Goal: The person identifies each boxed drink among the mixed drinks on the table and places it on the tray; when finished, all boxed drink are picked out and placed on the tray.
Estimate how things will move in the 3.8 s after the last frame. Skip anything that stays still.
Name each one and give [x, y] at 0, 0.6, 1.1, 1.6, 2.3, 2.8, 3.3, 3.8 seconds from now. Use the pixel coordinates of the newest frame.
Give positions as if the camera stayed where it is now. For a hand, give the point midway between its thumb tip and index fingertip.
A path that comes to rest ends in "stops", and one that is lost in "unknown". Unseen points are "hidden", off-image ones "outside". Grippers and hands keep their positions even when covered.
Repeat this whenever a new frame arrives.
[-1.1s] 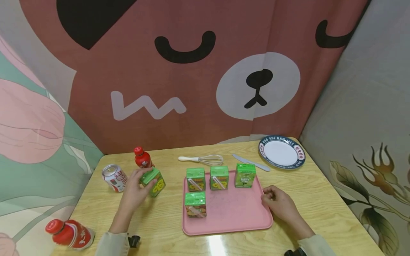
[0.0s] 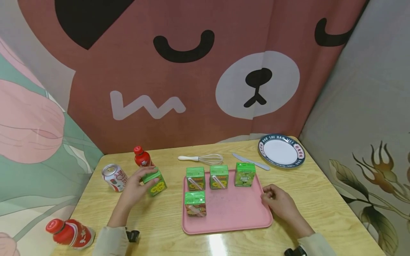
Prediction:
green drink carton with yellow flowers: [154, 183] [155, 182] [155, 182] [159, 182] [177, 176] [201, 180] [210, 185] [216, 187]
left hand: [159, 175] [160, 176] [160, 175] [165, 175] [184, 170] [210, 175] [221, 178] [227, 181]

